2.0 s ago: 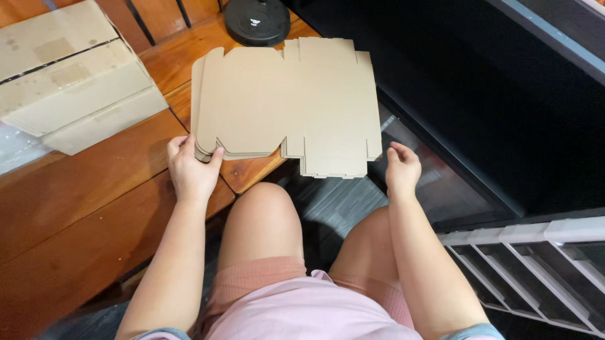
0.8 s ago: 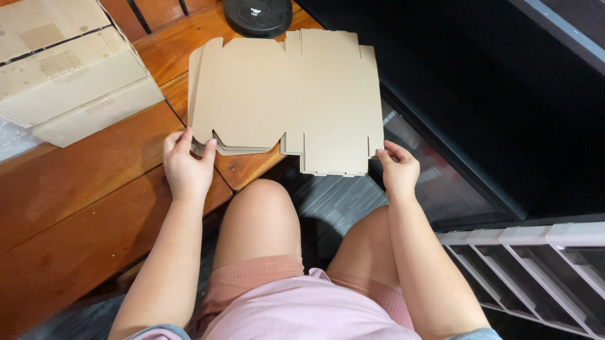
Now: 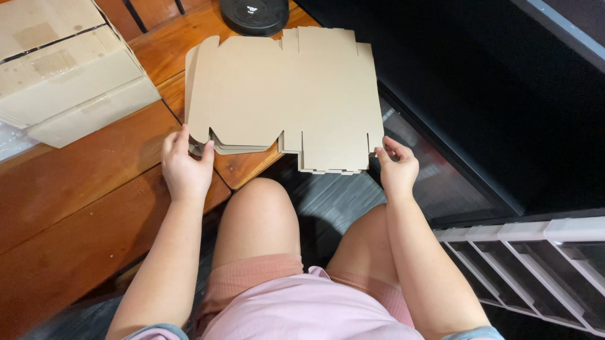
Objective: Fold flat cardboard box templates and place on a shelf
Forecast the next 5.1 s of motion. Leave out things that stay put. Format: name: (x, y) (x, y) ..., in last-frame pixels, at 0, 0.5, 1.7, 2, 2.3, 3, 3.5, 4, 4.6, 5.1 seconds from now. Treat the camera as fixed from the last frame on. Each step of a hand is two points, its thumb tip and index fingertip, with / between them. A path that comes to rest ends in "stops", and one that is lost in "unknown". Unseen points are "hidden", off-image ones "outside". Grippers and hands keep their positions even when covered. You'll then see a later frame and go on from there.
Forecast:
flat cardboard box template: (287, 93) (288, 93) (287, 91) (288, 91) (290, 91) (289, 91) (290, 90) (298, 90) (346, 87) (351, 95)
left hand: (209, 145)/(185, 127) (206, 144)/(183, 123) (194, 120)/(194, 120) (205, 120)/(196, 122) (210, 119)/(198, 116) (211, 122)/(200, 113) (213, 118)/(190, 103) (254, 96)/(240, 84) (315, 131)/(306, 116) (329, 95)/(323, 96)
right hand: (377, 150)/(386, 139) (375, 149)/(385, 138) (389, 143)/(393, 134) (385, 143)/(390, 134) (393, 139)/(394, 130) (373, 150)/(393, 131) (366, 153)/(389, 132) (364, 152)/(386, 130) (367, 153)/(387, 129) (373, 152)/(392, 130)

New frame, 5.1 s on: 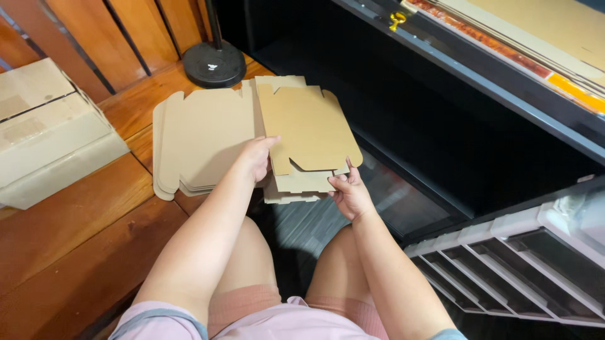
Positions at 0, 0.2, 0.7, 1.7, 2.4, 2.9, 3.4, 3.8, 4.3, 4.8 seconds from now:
flat cardboard box template: (304, 132) (309, 134) (280, 114) (272, 105) outside outside (527, 1) (518, 12) (525, 16) (525, 16)
left hand: (283, 134)/(279, 136) (291, 142)/(284, 134) (287, 142)/(265, 128) (170, 134)/(168, 134) (371, 18)/(361, 27) outside outside outside outside/(387, 2) (246, 120)/(255, 113)
right hand: (331, 179)/(346, 158) (334, 178)/(349, 157) (322, 174)/(325, 163) (359, 171)/(376, 142) outside outside outside (600, 76)/outside outside/(604, 109) (407, 152)/(385, 173)

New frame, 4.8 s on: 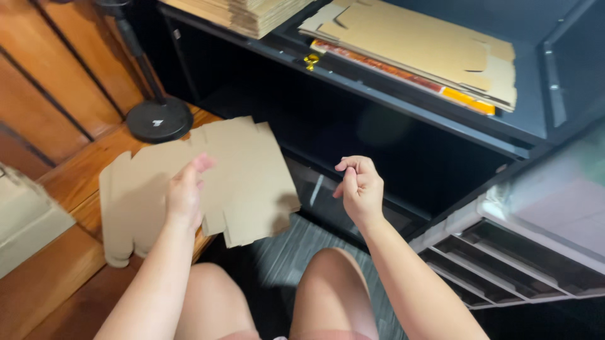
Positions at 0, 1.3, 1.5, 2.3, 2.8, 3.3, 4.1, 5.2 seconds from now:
flat cardboard box template: (213, 189) (213, 189) (182, 189) (181, 189) (181, 188) stops
left hand: (195, 164)/(205, 155) (139, 244)/(110, 235) stops
right hand: (350, 170)/(334, 193) (301, 199)/(305, 190) (296, 202)/(302, 191) (295, 203)/(302, 191) (294, 203)/(301, 190) (294, 202)/(301, 190) (299, 198)/(302, 188) (297, 203)/(300, 182)

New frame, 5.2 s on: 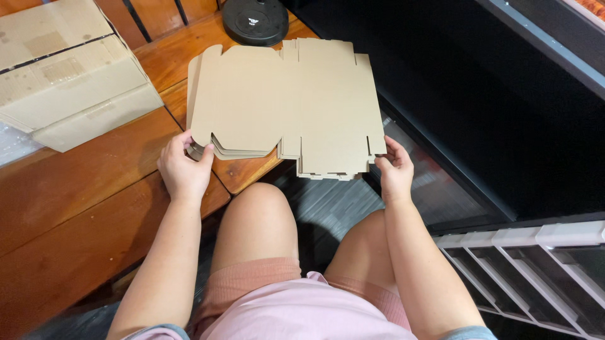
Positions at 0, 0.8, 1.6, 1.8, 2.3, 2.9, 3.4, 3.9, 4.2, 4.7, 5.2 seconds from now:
flat cardboard box template: (287, 104) (310, 95) (307, 96) (313, 103) (322, 106) (327, 108) (334, 91) outside outside outside outside
left hand: (210, 150)/(190, 135) (213, 116)/(194, 112) (275, 132)/(272, 120) (287, 136)/(284, 123) (294, 134)/(285, 126) (274, 116)/(268, 96) (259, 132)/(250, 103) (341, 69)/(335, 6) outside outside outside
right hand: (373, 158)/(385, 136) (383, 134)/(411, 106) (332, 158)/(331, 145) (329, 168)/(331, 151) (344, 158)/(353, 145) (353, 160)/(369, 144) (375, 167)/(399, 134) (551, 135)/outside outside outside outside

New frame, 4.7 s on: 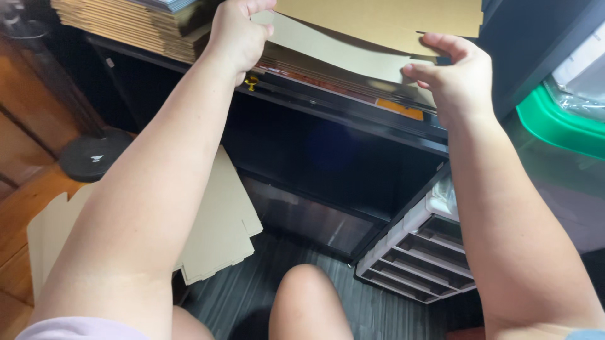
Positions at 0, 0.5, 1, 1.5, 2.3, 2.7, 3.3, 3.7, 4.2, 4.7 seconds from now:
flat cardboard box template: (364, 24) (358, 41) (349, 55) (347, 56) (338, 61) stops
flat cardboard box template: (199, 227) (199, 227) (199, 227) (199, 227) (199, 227) (199, 227) (199, 227) (199, 227) (199, 227) (149, 221)
left hand: (269, 28)/outside (273, 49)/(287, 29) (283, 57)/(270, 36) (274, 55)/(266, 40) (258, 68)/(241, 56) (188, 206)/(176, 193) (44, 313)/(30, 312) (67, 308)/(31, 304) (75, 305)/(39, 301) (77, 305)/(40, 300)
right hand: (402, 71)/(423, 39) (392, 76)/(407, 54) (393, 88)/(403, 70) (393, 91)/(409, 65) (421, 55)/(433, 43) (297, 170)/(297, 158) (260, 219)/(261, 213) (258, 224)/(266, 214) (251, 231)/(260, 216) (249, 231)/(260, 215)

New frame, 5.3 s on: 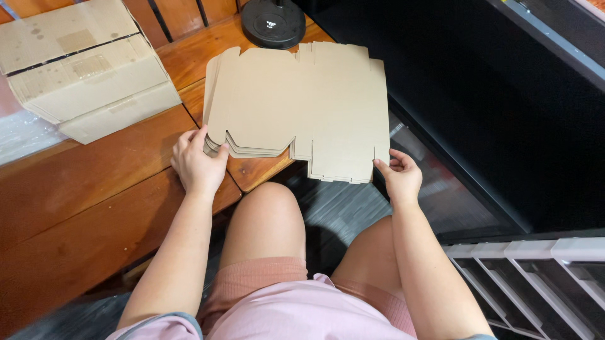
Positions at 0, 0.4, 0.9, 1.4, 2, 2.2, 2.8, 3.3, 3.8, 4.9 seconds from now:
flat cardboard box template: (301, 106) (300, 106) (300, 106) (300, 106) (302, 102) (307, 101) (358, 92) (360, 108) (365, 106) (325, 85)
left hand: (226, 148)/(206, 129) (225, 148)/(206, 129) (225, 148)/(206, 129) (226, 148)/(207, 129) (231, 141)/(204, 114) (259, 119)/(226, 83) (335, 133)/(328, 117) (343, 115)/(320, 112) (350, 120)/(338, 108) (263, 90)/(255, 77)
right hand: (375, 162)/(391, 152) (376, 161)/(392, 151) (379, 159)/(393, 149) (380, 158)/(404, 146) (370, 161)/(397, 144) (371, 162)/(398, 143) (374, 160)/(397, 141) (379, 158)/(395, 142) (391, 151)/(396, 143) (389, 151)/(404, 137)

